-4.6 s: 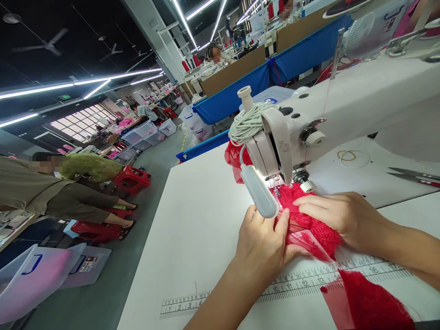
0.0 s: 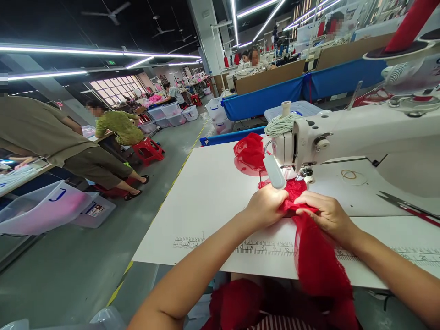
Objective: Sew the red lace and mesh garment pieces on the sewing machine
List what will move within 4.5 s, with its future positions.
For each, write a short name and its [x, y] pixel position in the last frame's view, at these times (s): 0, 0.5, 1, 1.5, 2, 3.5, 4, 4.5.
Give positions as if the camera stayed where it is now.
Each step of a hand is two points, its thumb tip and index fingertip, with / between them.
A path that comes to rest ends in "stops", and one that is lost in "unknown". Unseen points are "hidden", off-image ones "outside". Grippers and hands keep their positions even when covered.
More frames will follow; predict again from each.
red lace and mesh piece: [292, 197] [292, 197] [292, 195] [289, 193] [289, 194] [294, 205] stops
left hand: [285, 208]/[282, 208] [278, 202]/[285, 201] [283, 203]/[281, 200] [277, 194]/[278, 196] [286, 196]/[282, 198] [277, 201]/[286, 198] stops
right hand: [295, 208]/[301, 216] [298, 195]/[312, 210] [299, 193]/[303, 202] [297, 190]/[313, 206] [298, 195]/[310, 209] unknown

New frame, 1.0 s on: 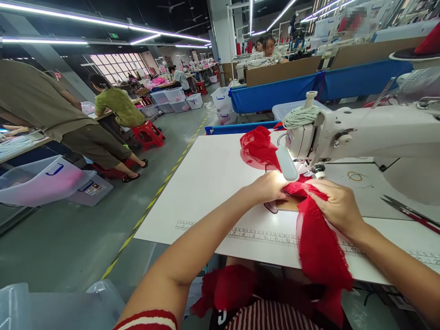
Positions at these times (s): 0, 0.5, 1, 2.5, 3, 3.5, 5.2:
red lace and mesh piece: [298, 190] [295, 187] [295, 188] [298, 200] stops
left hand: [287, 196]/[286, 194] [282, 188]/[283, 190] [290, 191]/[286, 192] [282, 194]/[290, 192] stops
right hand: [307, 188]/[309, 197] [308, 184]/[319, 201] [308, 188]/[316, 203] unknown

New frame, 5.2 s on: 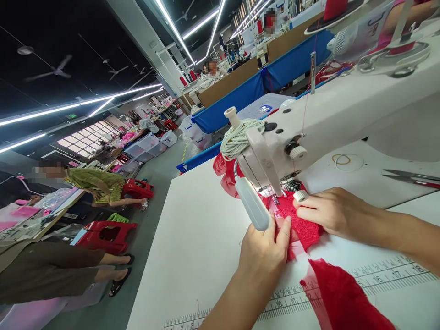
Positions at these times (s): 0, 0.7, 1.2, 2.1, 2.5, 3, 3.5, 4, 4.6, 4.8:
red lace and mesh piece: [297, 225] [294, 222] [294, 214] [286, 210] stops
left hand: [274, 227]/[287, 216] [287, 237]/[284, 213] [276, 229]/[289, 229] [281, 223]/[289, 225] [280, 230]/[289, 233] [277, 228]/[289, 229] [314, 263]/[293, 226] [319, 276]/[293, 222] [316, 272]/[290, 220] [313, 265]/[288, 217]
right hand: [311, 207]/[315, 224] [320, 205]/[315, 216] unknown

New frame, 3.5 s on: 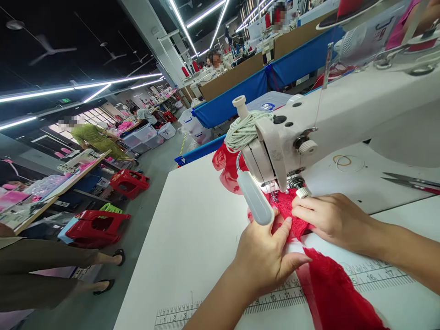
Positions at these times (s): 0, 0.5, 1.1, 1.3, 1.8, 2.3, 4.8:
left hand: [312, 259]/[291, 222] [316, 272]/[291, 219] [314, 267]/[288, 217] [311, 261]/[287, 214] [323, 275]/[288, 215] [319, 271]/[287, 214] unknown
right hand: [315, 214]/[308, 225] [314, 216]/[287, 214] [315, 213]/[296, 218] [315, 212]/[300, 219] [308, 211]/[304, 223] [298, 212]/[307, 222] unknown

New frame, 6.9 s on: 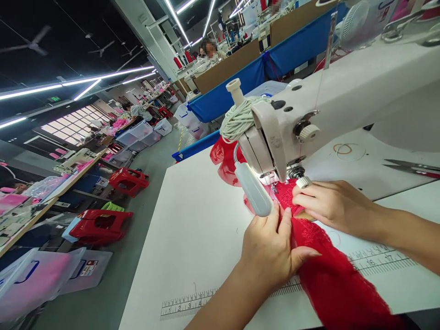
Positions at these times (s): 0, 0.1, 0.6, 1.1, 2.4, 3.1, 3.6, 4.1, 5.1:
red lace and mesh piece: [283, 195] [284, 195] [283, 194] [282, 194] [274, 189] [271, 189] [244, 192] stops
red lace and mesh piece: [335, 278] [335, 278] [335, 278] [335, 278] [325, 263] [326, 263] [307, 241] [300, 238] [300, 238]
red lace and mesh piece: [223, 159] [223, 159] [223, 159] [223, 159] [223, 159] [223, 159] [223, 159] [220, 158] [213, 158]
left hand: [324, 260]/[289, 209] [323, 258]/[288, 208] [319, 249]/[286, 205] [312, 238]/[281, 199] [313, 239]/[279, 196] [313, 236]/[283, 202] [280, 221]/[275, 197] unknown
right hand: [298, 203]/[305, 210] [298, 203]/[306, 211] [290, 206]/[306, 207] [292, 195]/[294, 199] [307, 198]/[290, 205] [306, 198]/[295, 207] [306, 196]/[290, 203] [303, 182]/[283, 185] unknown

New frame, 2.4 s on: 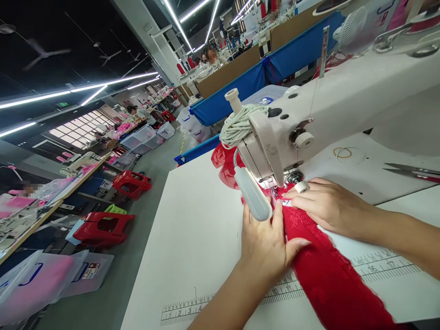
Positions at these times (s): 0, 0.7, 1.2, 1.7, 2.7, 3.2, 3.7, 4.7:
red lace and mesh piece: [274, 192] [271, 192] [245, 195] stops
red lace and mesh piece: [325, 269] [327, 268] [307, 246] [301, 243] [301, 243] [301, 243] [313, 253] [346, 280]
red lace and mesh piece: [224, 163] [224, 163] [224, 163] [221, 162] [215, 160] stops
left hand: [314, 244]/[279, 199] [313, 240]/[283, 205] [281, 225]/[275, 201] unknown
right hand: [307, 202]/[291, 209] [306, 202]/[295, 211] [306, 200]/[290, 207] [304, 185]/[284, 188] unknown

